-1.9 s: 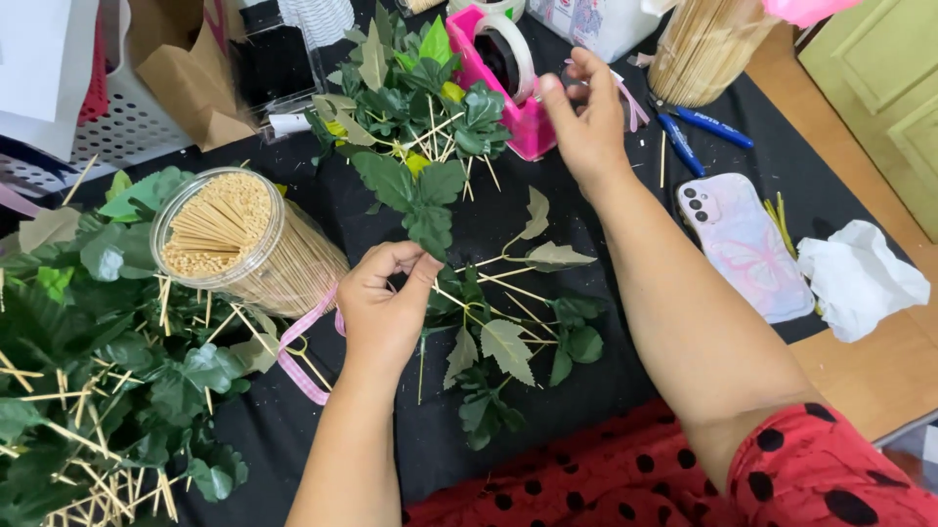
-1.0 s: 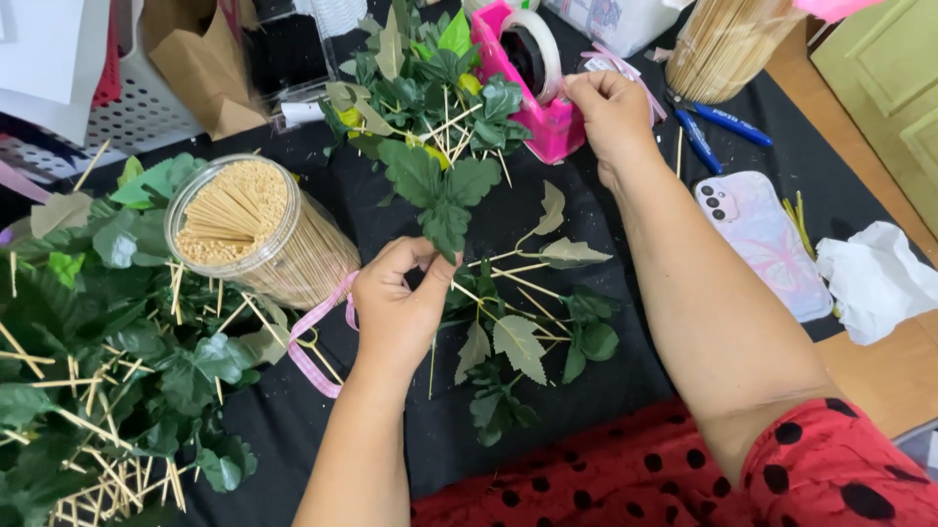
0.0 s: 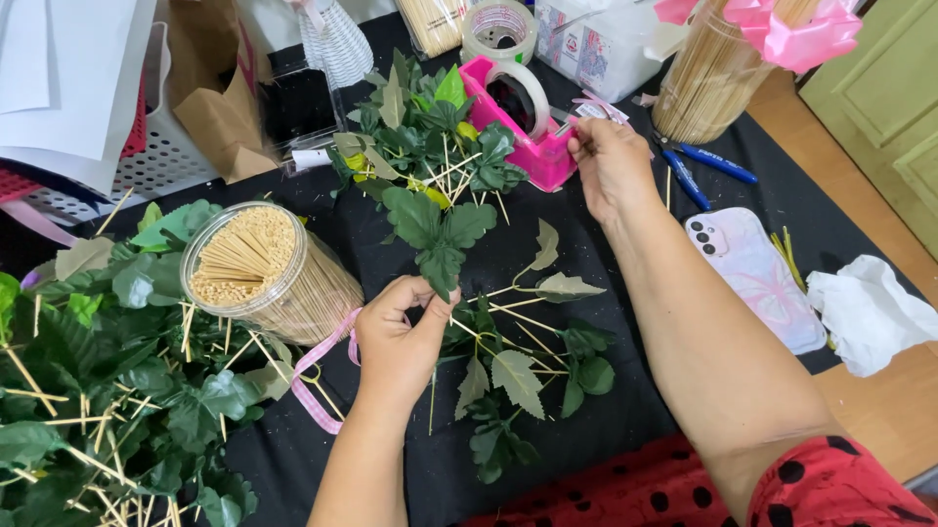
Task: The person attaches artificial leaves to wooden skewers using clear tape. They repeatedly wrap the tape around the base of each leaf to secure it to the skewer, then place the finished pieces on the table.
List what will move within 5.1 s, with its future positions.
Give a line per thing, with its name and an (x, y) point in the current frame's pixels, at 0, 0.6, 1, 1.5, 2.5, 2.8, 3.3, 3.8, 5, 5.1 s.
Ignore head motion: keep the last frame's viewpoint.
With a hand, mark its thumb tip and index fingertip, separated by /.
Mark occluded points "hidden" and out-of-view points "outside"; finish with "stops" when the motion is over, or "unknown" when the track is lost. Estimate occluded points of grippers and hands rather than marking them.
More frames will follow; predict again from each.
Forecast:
green leaf sprig on a wooden skewer: (441, 246) (432, 244) (437, 243) (423, 236) (461, 246) (462, 247) (461, 246) (456, 244) stops
left hand: (454, 289)/(454, 293) (454, 285)/(455, 291) (456, 285)/(456, 290) (444, 286)/(440, 266) (472, 295)/(463, 269) (472, 293)/(464, 267) (473, 293)/(465, 269) (470, 296)/(465, 267) stops
right hand: (577, 119)/(579, 124) (571, 129)/(586, 137) (566, 134)/(581, 144) (569, 116)/(569, 145) (474, 281)/(469, 273) (463, 272)/(460, 264) (463, 275)/(459, 270) (452, 282)/(454, 272) (452, 280)/(442, 243) (450, 274)/(444, 249)

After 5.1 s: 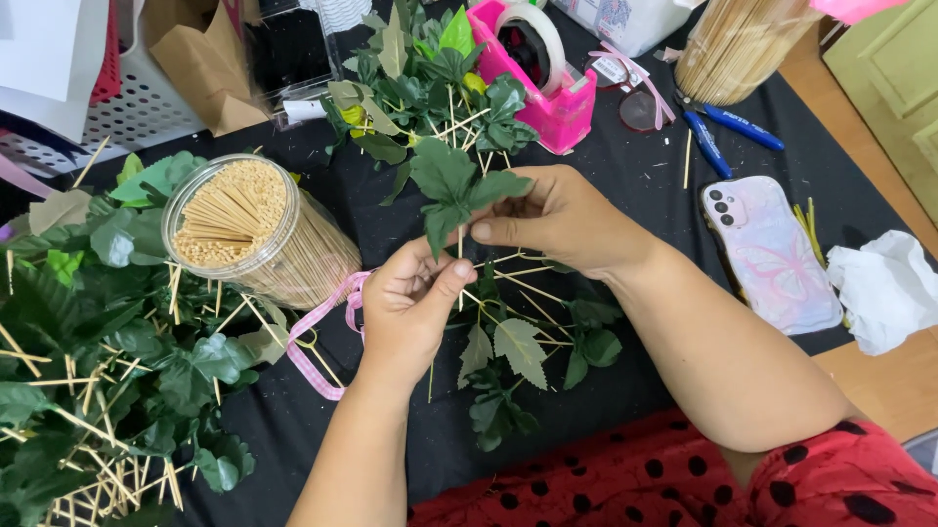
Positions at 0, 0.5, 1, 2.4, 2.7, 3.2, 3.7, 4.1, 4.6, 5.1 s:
green leaf sprig on a wooden skewer: (459, 206) (454, 200) (468, 206) (460, 239) (466, 244) (474, 237) (470, 238) (469, 234) (463, 237) (472, 227)
left hand: (468, 263)/(463, 235) (467, 255)/(458, 239) (471, 263)/(465, 248) (455, 263)/(459, 271) (459, 264)/(473, 271) (458, 262)/(457, 244) (465, 264)/(464, 258) (455, 263)/(462, 268) (456, 264)/(471, 272) (464, 263)/(471, 260)
right hand: (454, 240)/(449, 213) (464, 246)/(466, 226) (458, 229)/(457, 204) (466, 263)/(458, 243) (465, 267)/(452, 242) (469, 259)/(448, 225) (461, 254)/(439, 215) (458, 254)/(436, 218) (465, 260)/(449, 241) (466, 247)/(460, 242)

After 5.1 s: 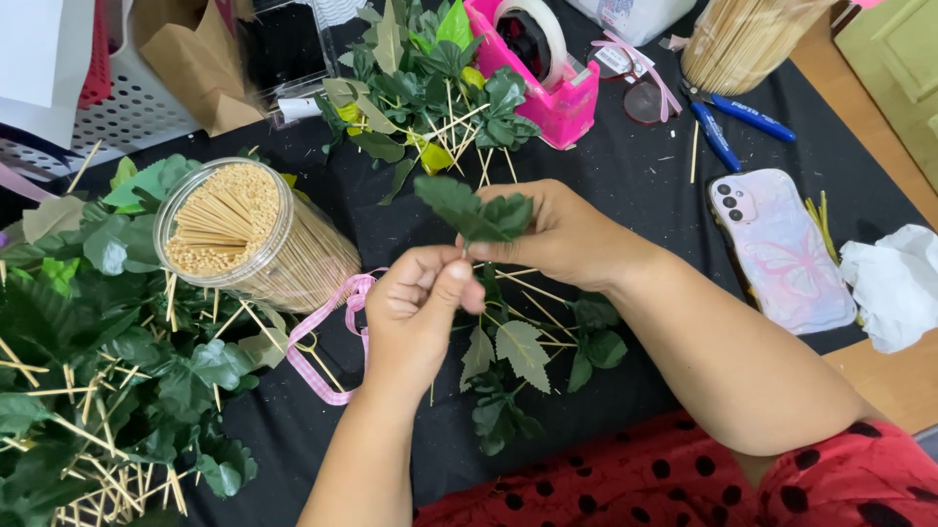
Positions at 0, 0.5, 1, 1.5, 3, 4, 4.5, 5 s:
green leaf sprig on a wooden skewer: (471, 228) (469, 226) (463, 230) (477, 234) (468, 235) (472, 238) (480, 242) (492, 209)
left hand: (462, 265)/(470, 261) (467, 263)/(463, 261) (469, 269)/(470, 275) (472, 275)/(480, 275) (480, 280)/(478, 273) (483, 283)/(487, 285) (483, 285)/(494, 289) (496, 283)/(498, 272)
right hand: (464, 250)/(458, 245) (460, 244)/(449, 235) (471, 250)/(456, 228) (475, 264)/(451, 223) (470, 252)/(458, 242) (475, 257)/(457, 235) (480, 276)/(472, 263) (478, 247)/(471, 215)

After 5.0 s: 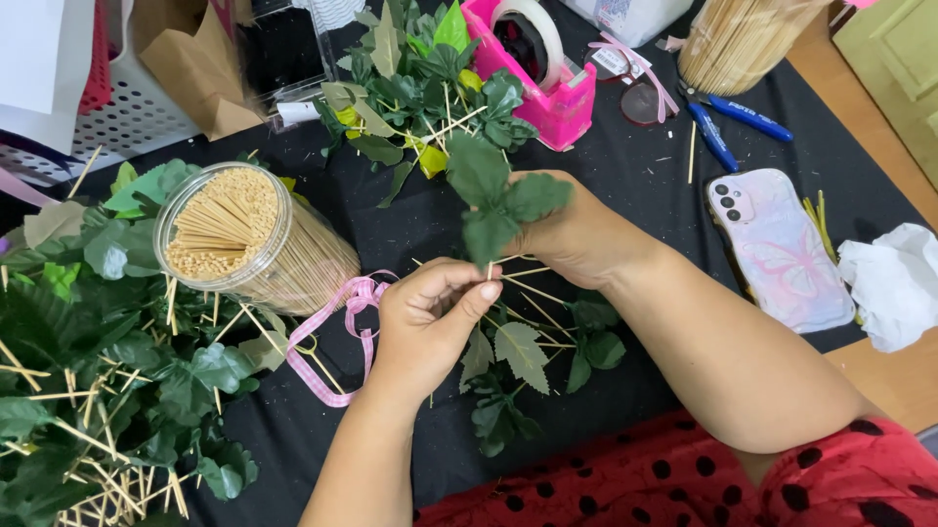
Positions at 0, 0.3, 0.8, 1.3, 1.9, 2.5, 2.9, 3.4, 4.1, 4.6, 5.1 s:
green leaf sprig on a wooden skewer: (492, 209) (481, 209) (483, 207) (474, 219) (456, 213) (454, 212) (445, 209) (455, 209) (459, 211) (457, 211) (447, 205)
left hand: (497, 283)/(498, 272) (490, 281)/(492, 270) (492, 282)/(492, 268) (490, 283)/(487, 266) (480, 274)/(481, 258) (476, 274)/(479, 256) (470, 275)/(472, 256) (476, 277)/(479, 257) (477, 278)/(481, 257) (476, 277)/(479, 257) (470, 274)/(472, 256)
right hand: (479, 248)/(471, 215) (471, 243)/(462, 228) (468, 243)/(470, 244) (468, 243)/(453, 231) (467, 246)/(451, 237) (466, 245)/(448, 232) (564, 92)/(556, 81) (582, 68)/(572, 69) (590, 68)/(589, 77) (600, 84)/(607, 85) (589, 85)/(597, 89)

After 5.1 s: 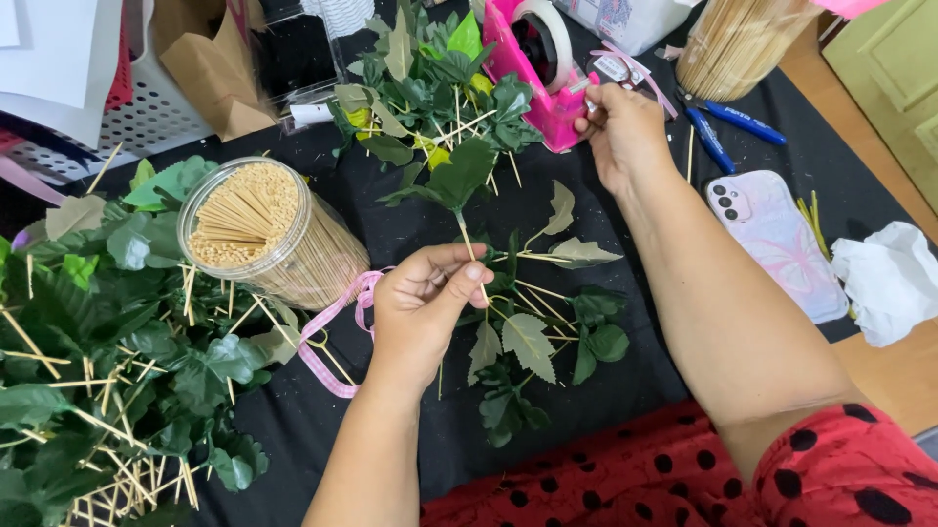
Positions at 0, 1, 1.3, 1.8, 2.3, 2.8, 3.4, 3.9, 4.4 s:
green leaf sprig on a wooden skewer: (457, 202) (448, 198) (478, 215) (482, 215) (481, 213) (480, 213) (494, 222) (494, 218) (481, 215)
left hand: (478, 269)/(480, 251) (474, 262)/(474, 242) (484, 264)/(484, 250) (488, 264)/(491, 250) (486, 264)/(493, 253) (486, 269)/(497, 259) (493, 278)/(508, 270) (498, 277)/(493, 260) (487, 271)/(488, 268)
right hand: (591, 91)/(598, 94) (547, 131)/(538, 140) (483, 241)/(475, 237) (490, 226)/(490, 230) (488, 231)/(487, 230) (484, 233)/(477, 224) (491, 247)/(477, 234) (492, 239)/(471, 219) (492, 241)/(465, 217)

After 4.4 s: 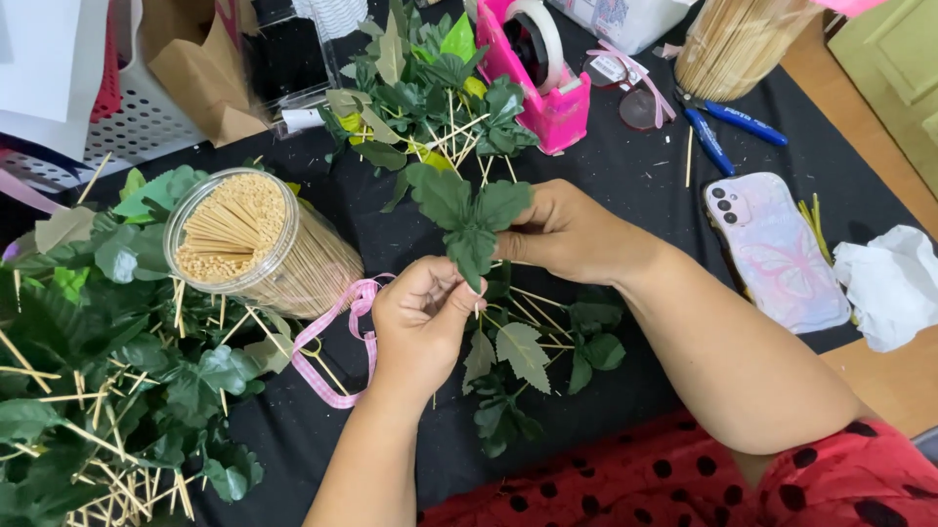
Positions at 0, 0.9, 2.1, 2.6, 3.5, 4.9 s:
green leaf sprig on a wooden skewer: (471, 224) (476, 235) (467, 225) (477, 228) (494, 221) (481, 183)
left hand: (478, 281)/(479, 277) (482, 291)/(490, 283) (479, 284)/(479, 276) (478, 287)/(484, 284) (497, 292)/(506, 277) (476, 269)/(478, 256)
right hand: (482, 251)/(454, 227) (476, 261)/(462, 258) (468, 244)/(461, 243) (477, 251)/(456, 237) (484, 250)/(487, 241) (472, 232)/(469, 226)

